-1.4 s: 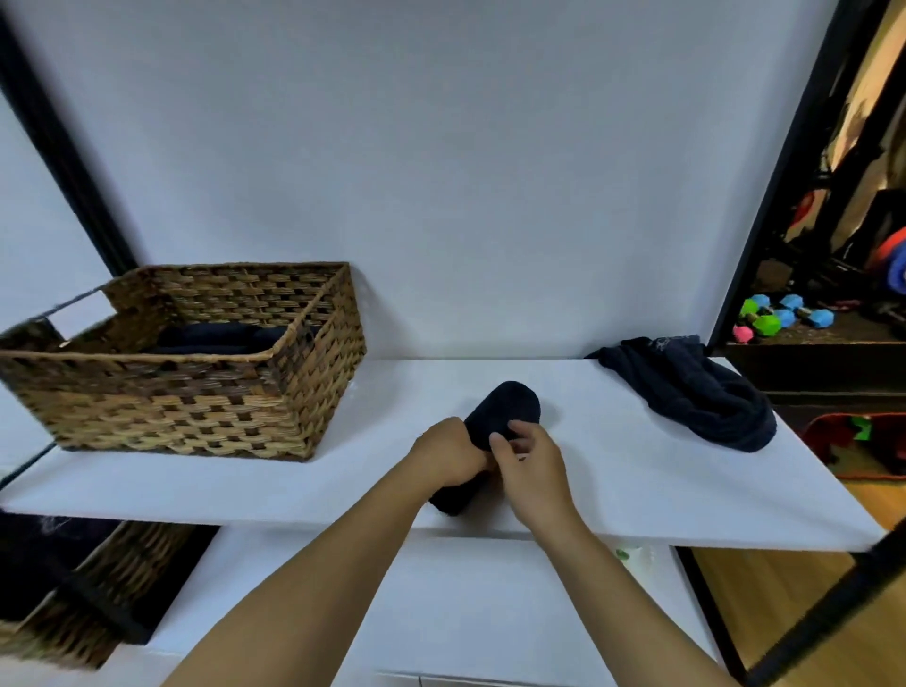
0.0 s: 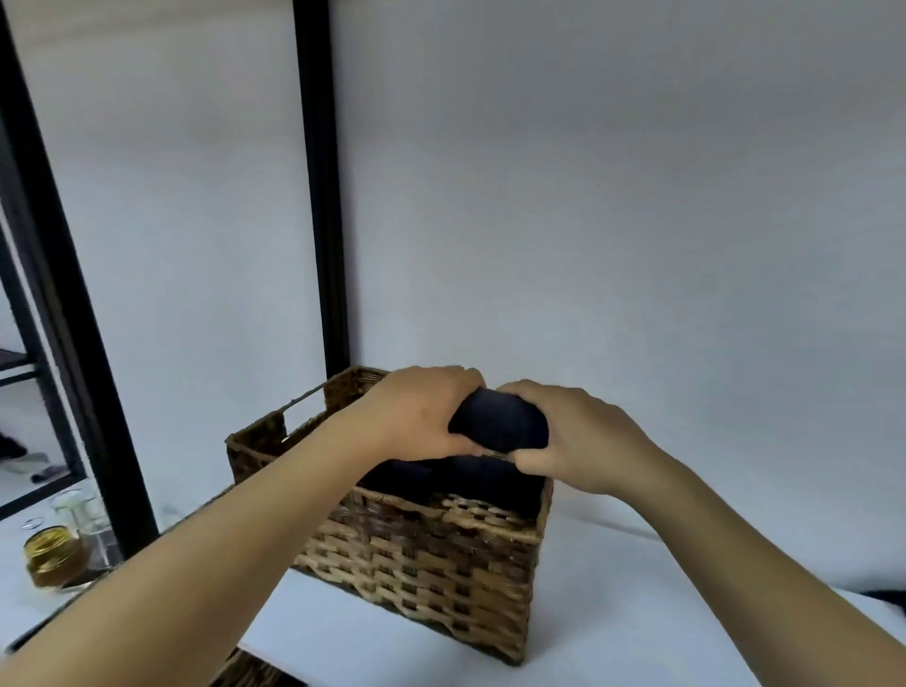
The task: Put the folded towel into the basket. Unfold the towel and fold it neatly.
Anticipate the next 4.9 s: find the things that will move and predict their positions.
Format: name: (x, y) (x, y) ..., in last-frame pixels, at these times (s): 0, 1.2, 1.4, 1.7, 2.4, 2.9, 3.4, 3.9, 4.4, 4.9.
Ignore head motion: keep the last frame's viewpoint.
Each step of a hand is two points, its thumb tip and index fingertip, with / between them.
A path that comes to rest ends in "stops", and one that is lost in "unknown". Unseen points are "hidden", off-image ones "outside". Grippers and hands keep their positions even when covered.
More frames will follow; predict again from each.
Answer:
rolled navy towel: (498, 421) (468, 490) (466, 490) (467, 495) stops
navy towel with white logo: (889, 601) (889, 601) (889, 601) (889, 601) (889, 601) (889, 601) (889, 601) (889, 601) outside (789, 678)
left hand: (482, 442)/(475, 398) (451, 513)/(469, 465) (448, 514)/(475, 460) (444, 503)/(460, 475) (446, 505)/(475, 453) (461, 394)/(472, 361) (598, 408)/(607, 355) outside outside (820, 618)/(821, 610)
right hand: (505, 450)/(495, 398) (492, 519)/(516, 496) (490, 528)/(510, 493) (495, 528)/(517, 493) (506, 527)/(492, 451) (487, 421)/(504, 372) (627, 418)/(651, 363) outside outside (877, 605)/(893, 667)

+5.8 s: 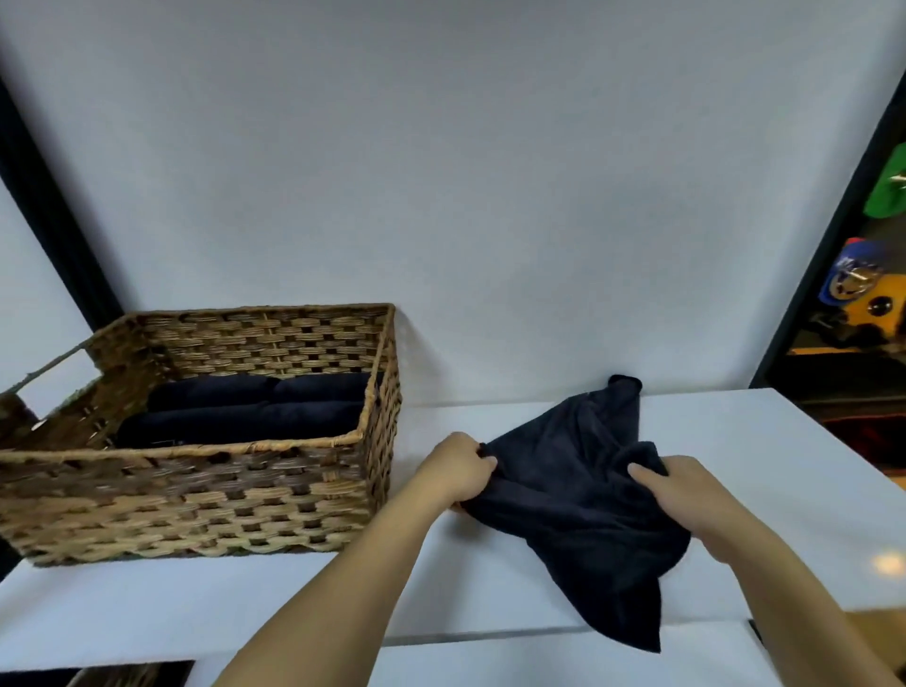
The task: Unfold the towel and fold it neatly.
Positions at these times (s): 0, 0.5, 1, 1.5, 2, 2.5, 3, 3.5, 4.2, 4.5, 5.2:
navy towel with white logo: (580, 503) (586, 496) (582, 419) (579, 470) (572, 474) (544, 506) (547, 497) (549, 512) (553, 507) (559, 494) (568, 441)
left hand: (488, 447)/(481, 461) (515, 475)/(486, 482) (495, 290)/(504, 301) (509, 487)/(492, 514) (487, 430)/(480, 476) (476, 528)/(460, 553) (530, 553)/(542, 572) (658, 503)/(631, 481) (561, 414)/(576, 414) (590, 396)/(579, 410) (528, 335)/(525, 334)
right hand: (645, 459)/(640, 484) (672, 461)/(715, 499) (734, 333)/(740, 324) (703, 451)/(714, 463) (708, 400)/(698, 406) (675, 427)/(663, 423) (625, 609)/(604, 571) (670, 533)/(670, 549) (644, 468)/(648, 471) (663, 433)/(670, 423) (687, 343)/(682, 311)

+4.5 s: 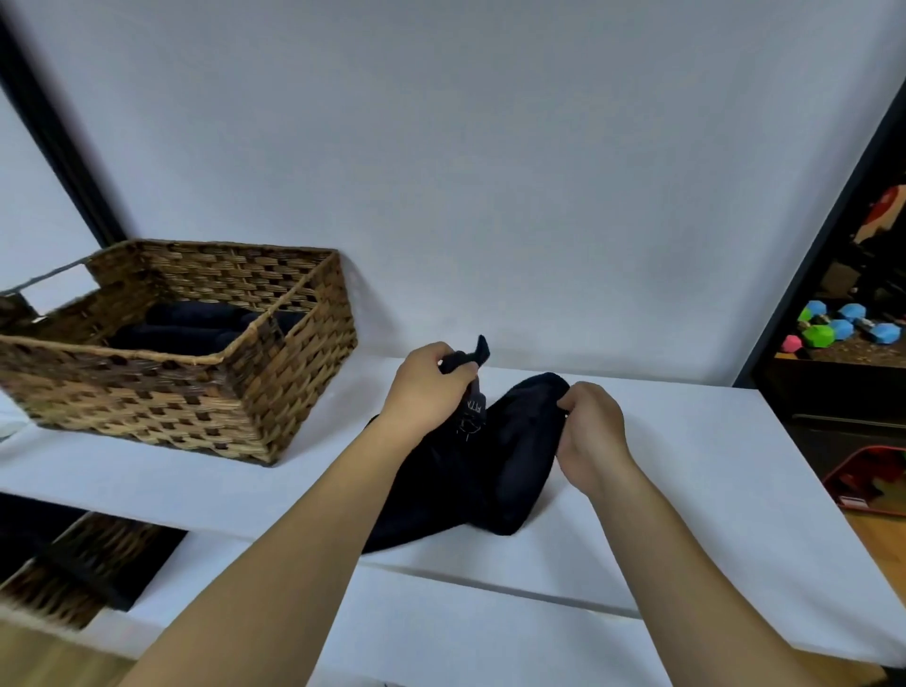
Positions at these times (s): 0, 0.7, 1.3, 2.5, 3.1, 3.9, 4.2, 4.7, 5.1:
navy towel with white logo: (474, 456) (497, 405) (456, 421) (397, 453) (373, 455) (381, 456) (364, 464) (364, 465) (354, 460)
left hand: (477, 359)/(467, 372) (405, 288)/(410, 288) (421, 381)/(431, 387) (348, 414)/(349, 430) (325, 352)/(335, 364) (330, 359)/(342, 359) (325, 366)/(330, 341) (323, 383)/(331, 356) (324, 383)/(316, 361)
right hand: (561, 411)/(564, 402) (590, 317)/(593, 281) (450, 384)/(444, 398) (442, 402)/(457, 380) (315, 386)/(343, 322) (358, 383)/(356, 363) (342, 369)/(350, 352) (346, 383)/(345, 360) (341, 376)/(345, 381)

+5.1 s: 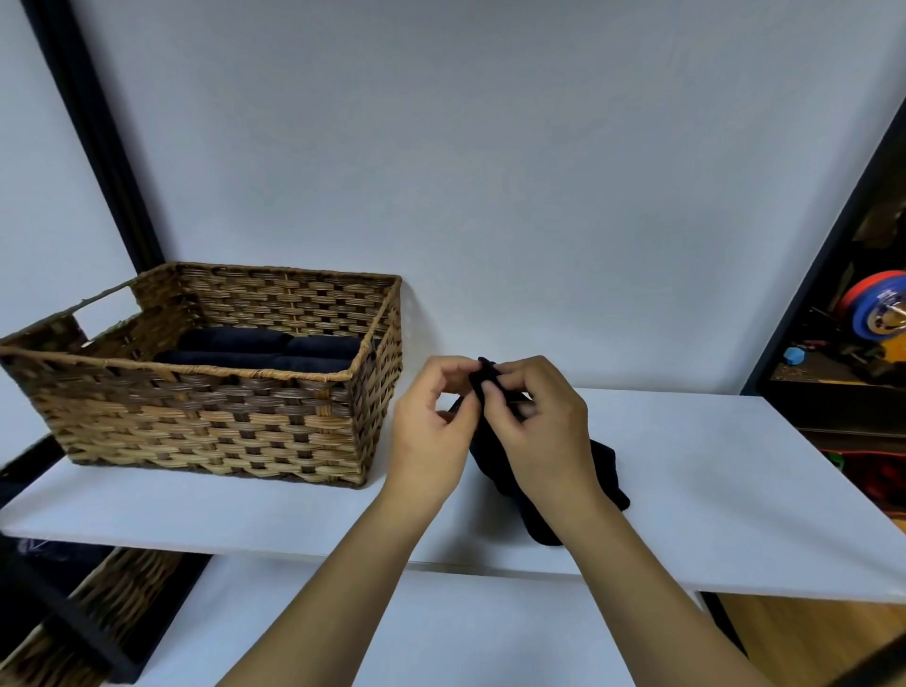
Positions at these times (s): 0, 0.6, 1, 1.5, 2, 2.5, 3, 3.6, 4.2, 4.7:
navy towel with white logo: (517, 460) (506, 461) (495, 416) (486, 370) (488, 379) (579, 342) (602, 316) (625, 313) (611, 391) (613, 342)
left hand: (471, 393)/(479, 370) (464, 380)/(473, 364) (419, 256)/(436, 250) (351, 189)/(361, 184) (340, 204)/(347, 201) (381, 169)/(393, 173) (435, 123)/(437, 150) (455, 176)/(458, 177) (466, 220)/(465, 223) (470, 312)/(480, 317)
right hand: (492, 385)/(496, 390) (496, 382)/(476, 368) (573, 407)/(573, 405) (669, 360)/(646, 336) (671, 360)/(646, 376) (783, 204)/(812, 234) (832, 184)/(851, 209) (828, 211)/(828, 225) (794, 243)/(784, 252) (784, 337)/(772, 365)

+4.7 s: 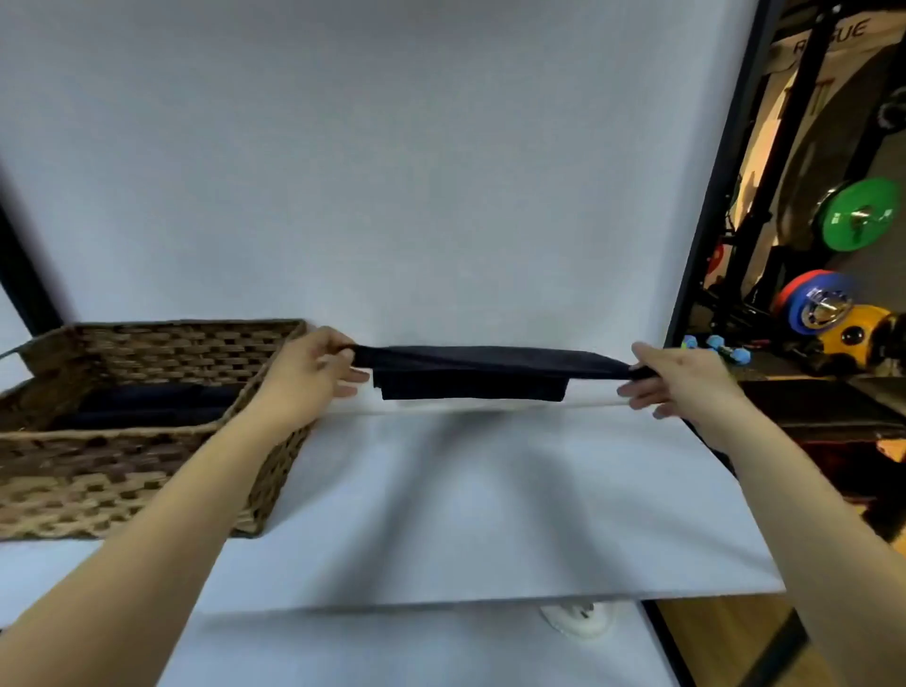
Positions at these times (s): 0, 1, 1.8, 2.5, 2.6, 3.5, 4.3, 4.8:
navy towel with white logo: (481, 368) (443, 452) (420, 461) (434, 457) (434, 452) (429, 461) (414, 425) (443, 339)
left hand: (343, 352)/(352, 356) (385, 508)/(399, 500) (382, 495)/(394, 484) (384, 468)/(394, 454) (381, 457)/(391, 446) (375, 464)/(382, 458) (350, 232)/(355, 236) (346, 223)/(360, 231)
right hand: (634, 350)/(632, 376) (408, 481)/(395, 474) (416, 502)/(412, 484) (531, 533)/(508, 516) (553, 530)/(518, 503) (510, 537)/(510, 535) (515, 251)/(520, 260) (520, 216)/(533, 237)

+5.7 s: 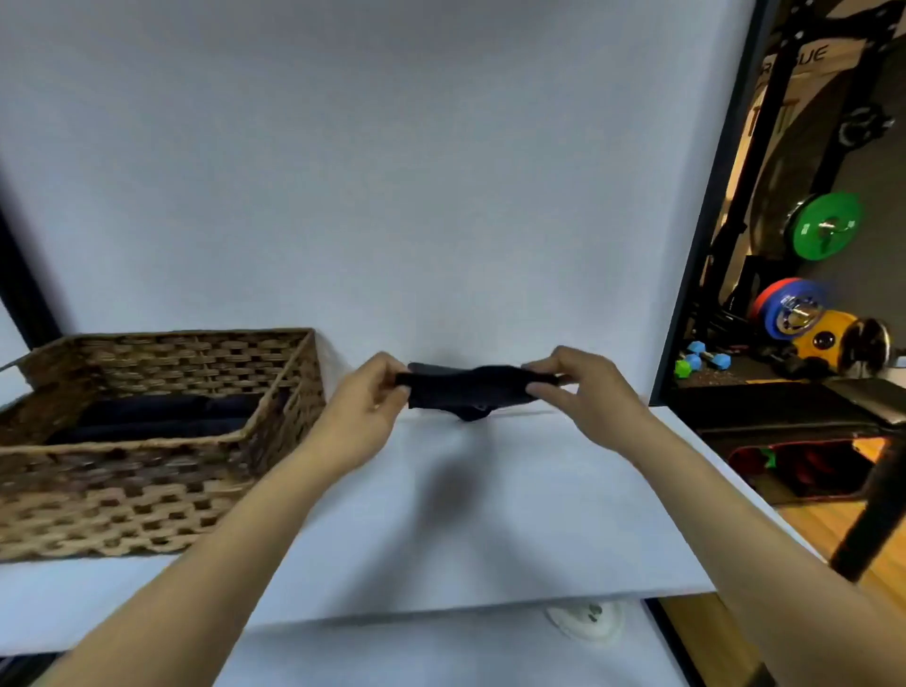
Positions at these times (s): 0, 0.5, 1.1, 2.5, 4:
navy towel with white logo: (471, 388) (455, 506) (464, 501) (465, 500) (466, 510)
left hand: (402, 408)/(408, 406) (453, 650)/(448, 567) (431, 555)/(413, 577) (464, 567)/(468, 555) (440, 518)/(421, 542)
right hand: (531, 408)/(534, 405) (501, 625)/(495, 552) (517, 545)/(550, 573) (511, 574)/(520, 549) (517, 518)/(536, 536)

